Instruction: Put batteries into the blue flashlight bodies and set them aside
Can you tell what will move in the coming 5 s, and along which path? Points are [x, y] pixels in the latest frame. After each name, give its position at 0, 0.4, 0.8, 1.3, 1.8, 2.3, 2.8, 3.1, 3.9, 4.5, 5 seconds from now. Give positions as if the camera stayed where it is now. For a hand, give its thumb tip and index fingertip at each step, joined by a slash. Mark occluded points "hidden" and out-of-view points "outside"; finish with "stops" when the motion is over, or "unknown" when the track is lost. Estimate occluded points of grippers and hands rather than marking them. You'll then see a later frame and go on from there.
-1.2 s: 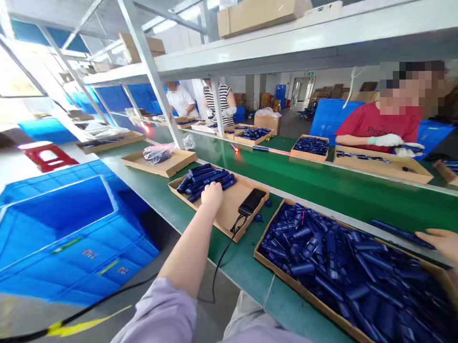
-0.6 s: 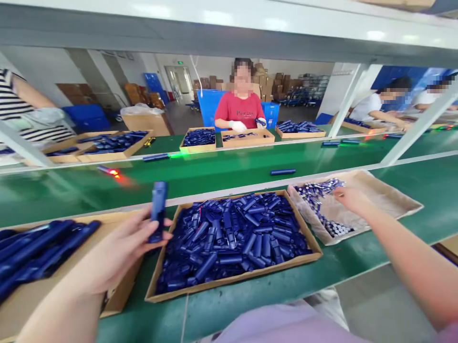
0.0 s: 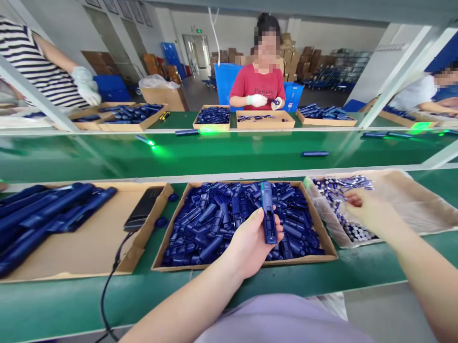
blue flashlight body: [268, 212] [262, 207] [253, 201] [262, 217] [270, 233] [266, 232] [265, 230] [273, 236] [260, 215] [267, 213] [275, 215]
small battery: hidden [270, 220] [264, 216] [260, 229] hidden hidden hidden hidden hidden hidden hidden
small battery: hidden hidden hidden hidden [278, 235] [265, 235] [259, 230] [266, 237] [255, 226] [261, 223] [275, 230]
small battery: hidden hidden hidden hidden hidden hidden hidden [279, 237] [259, 226] [265, 223] [278, 230]
left hand: [263, 209]/[275, 209] [260, 210]/[267, 203] [261, 207]/[264, 205] [263, 207]/[274, 208] [269, 214]/[275, 209] [268, 216]/[273, 213] [265, 215]/[276, 212] [272, 217]/[281, 216] [256, 204]/[263, 200] [261, 209]/[269, 207] [272, 217]/[280, 214]
right hand: [343, 206]/[343, 199] [278, 227]/[272, 226] [268, 238]/[261, 226] [342, 186]/[344, 187] [287, 234]/[279, 233] [291, 241]/[273, 226] [337, 195]/[336, 197] [299, 236]/[284, 235] [300, 222]/[284, 211] [300, 199]/[292, 196] [293, 214]/[290, 203]

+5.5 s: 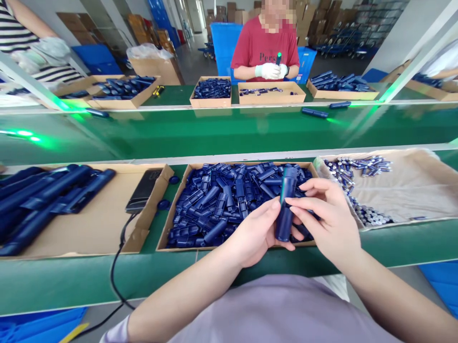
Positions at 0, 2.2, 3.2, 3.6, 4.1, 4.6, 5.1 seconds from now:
blue flashlight body: [286, 202] [424, 123] stops
blue flashlight body: hidden hidden [278, 192] [272, 189] [286, 204] [289, 221] [286, 214]
small battery: hidden hidden [287, 206] [284, 208] [283, 217] hidden hidden
small battery: hidden hidden hidden hidden hidden [290, 226] [280, 220]
right hand: [297, 206]/[287, 202] [372, 176]/[372, 179] [298, 214]/[291, 215] [290, 217]/[281, 206] [356, 181]/[356, 184] [310, 222]/[297, 220] [354, 182]/[354, 186]

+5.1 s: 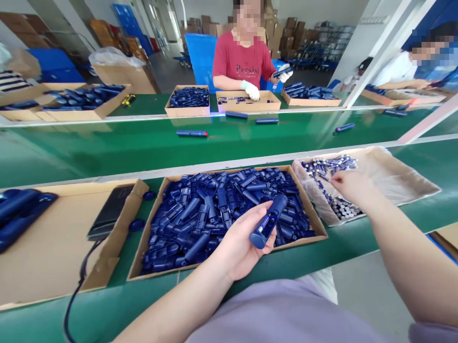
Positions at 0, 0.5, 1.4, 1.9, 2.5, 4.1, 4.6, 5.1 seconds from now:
blue flashlight body: [268, 220] [272, 223] [242, 193] [241, 198] [248, 199] [376, 144] stops
blue flashlight body: hidden hidden hidden hidden hidden hidden [23, 172] [254, 225]
blue battery cover: hidden hidden hidden [272, 175] [243, 222] hidden hidden hidden
small battery: [263, 227] [267, 229] [239, 208] hidden hidden hidden hidden hidden
small battery: [324, 177] [294, 203] [244, 206] hidden hidden hidden hidden hidden
left hand: [266, 208]/[274, 203] [268, 210]/[276, 205] [240, 195]/[242, 179] [242, 204]/[246, 191] [241, 204]/[248, 190] outside [10, 165]/[2, 144] [244, 197]/[258, 198]
right hand: [329, 181]/[329, 184] [304, 198]/[300, 196] [275, 187]/[268, 181] [280, 176]/[276, 169] [255, 210]/[237, 208] unknown

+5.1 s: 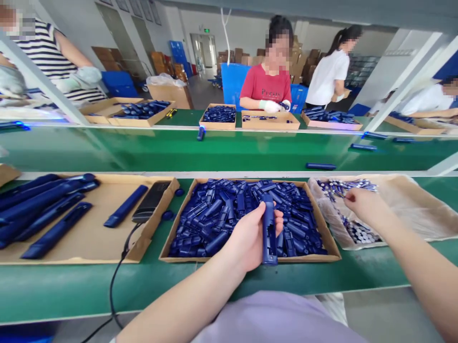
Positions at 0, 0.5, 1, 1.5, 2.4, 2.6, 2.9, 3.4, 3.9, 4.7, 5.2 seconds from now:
blue flashlight body: [269, 229] [260, 221] [252, 216] [260, 228] [268, 222] [266, 225] [263, 227] [277, 239] [281, 242] [268, 212] [282, 214]
small battery: [341, 195] [264, 228] [254, 232] [260, 237] hidden hidden hidden hidden hidden hidden hidden
small battery: hidden hidden hidden hidden [274, 229] [272, 228] [263, 226] [268, 238] [269, 248] [260, 223] hidden
small battery: hidden hidden hidden hidden hidden hidden hidden [286, 231] [272, 244] [264, 223] hidden
left hand: [263, 203]/[275, 205] [246, 199]/[256, 196] [239, 199]/[250, 196] [261, 205]/[268, 202] [266, 208]/[271, 205] [263, 207]/[272, 205] [264, 208]/[279, 213] [273, 214]/[284, 228] [275, 215]/[289, 226] [258, 203]/[266, 212] [271, 210]/[279, 220]
right hand: [341, 203]/[343, 204] [278, 237]/[266, 228] [259, 248]/[250, 231] [337, 191]/[337, 191] [273, 234]/[275, 240] [308, 210]/[301, 205] [338, 195]/[340, 195] [305, 229]/[295, 229] [290, 261]/[273, 253] [298, 195]/[292, 191] [278, 221]/[267, 229]

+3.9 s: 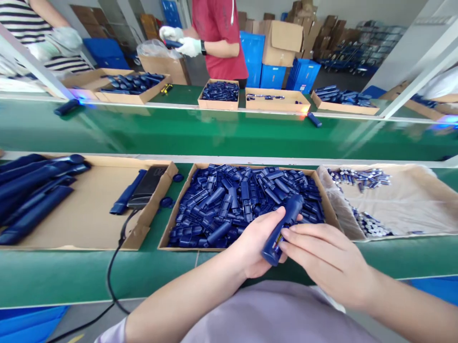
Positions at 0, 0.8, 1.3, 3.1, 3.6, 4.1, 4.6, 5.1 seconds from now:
blue flashlight body: [282, 230] [271, 201] [285, 204] [382, 150] stops
blue flashlight body: hidden hidden hidden hidden [130, 175] [287, 207] [277, 215] [267, 201]
small battery: [276, 241] [267, 214] hidden hidden hidden hidden hidden hidden
small battery: [281, 239] [271, 215] hidden hidden hidden hidden hidden hidden
small battery: hidden hidden hidden hidden hidden hidden [345, 185] [275, 218]
left hand: [285, 207]/[299, 219] [265, 193]/[274, 203] [281, 202]/[289, 212] [34, 216]/[20, 216] [144, 177]/[135, 177] [286, 215]/[282, 193] [279, 189]/[289, 186] [261, 186]/[267, 177]
right hand: [302, 258]/[282, 249] [310, 185]/[303, 180] [290, 214]/[276, 222] unknown

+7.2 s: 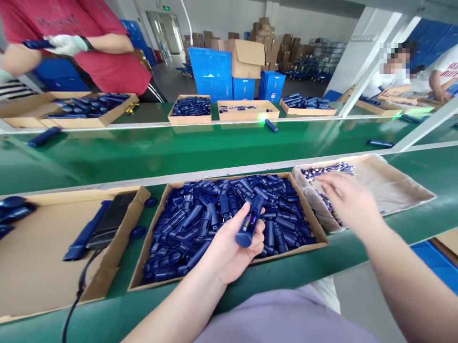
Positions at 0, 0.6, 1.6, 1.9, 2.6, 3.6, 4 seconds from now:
blue flashlight body: [250, 220] [260, 230] [251, 216] [262, 216] [262, 213] [259, 184] [258, 173]
blue flashlight body: [87, 231] [87, 231] [87, 231] [87, 231] [87, 231] [87, 231] [84, 245]
blue battery cover: hidden hidden hidden [284, 222] [272, 233] hidden hidden
small battery: [247, 224] [255, 235] [248, 228] [266, 230] [263, 230] hidden hidden
small battery: hidden [272, 232] [253, 228] [268, 230] hidden hidden hidden
left hand: [251, 206]/[266, 213] [260, 210]/[267, 225] [248, 206]/[255, 216] [260, 211]/[265, 204] [263, 213]/[270, 210] [154, 199]/[162, 217] [13, 247]/[8, 255]
right hand: [323, 193]/[313, 187] [288, 230]/[279, 229] [289, 206]/[288, 204] [286, 219]/[286, 210] [277, 228]/[270, 219] unknown

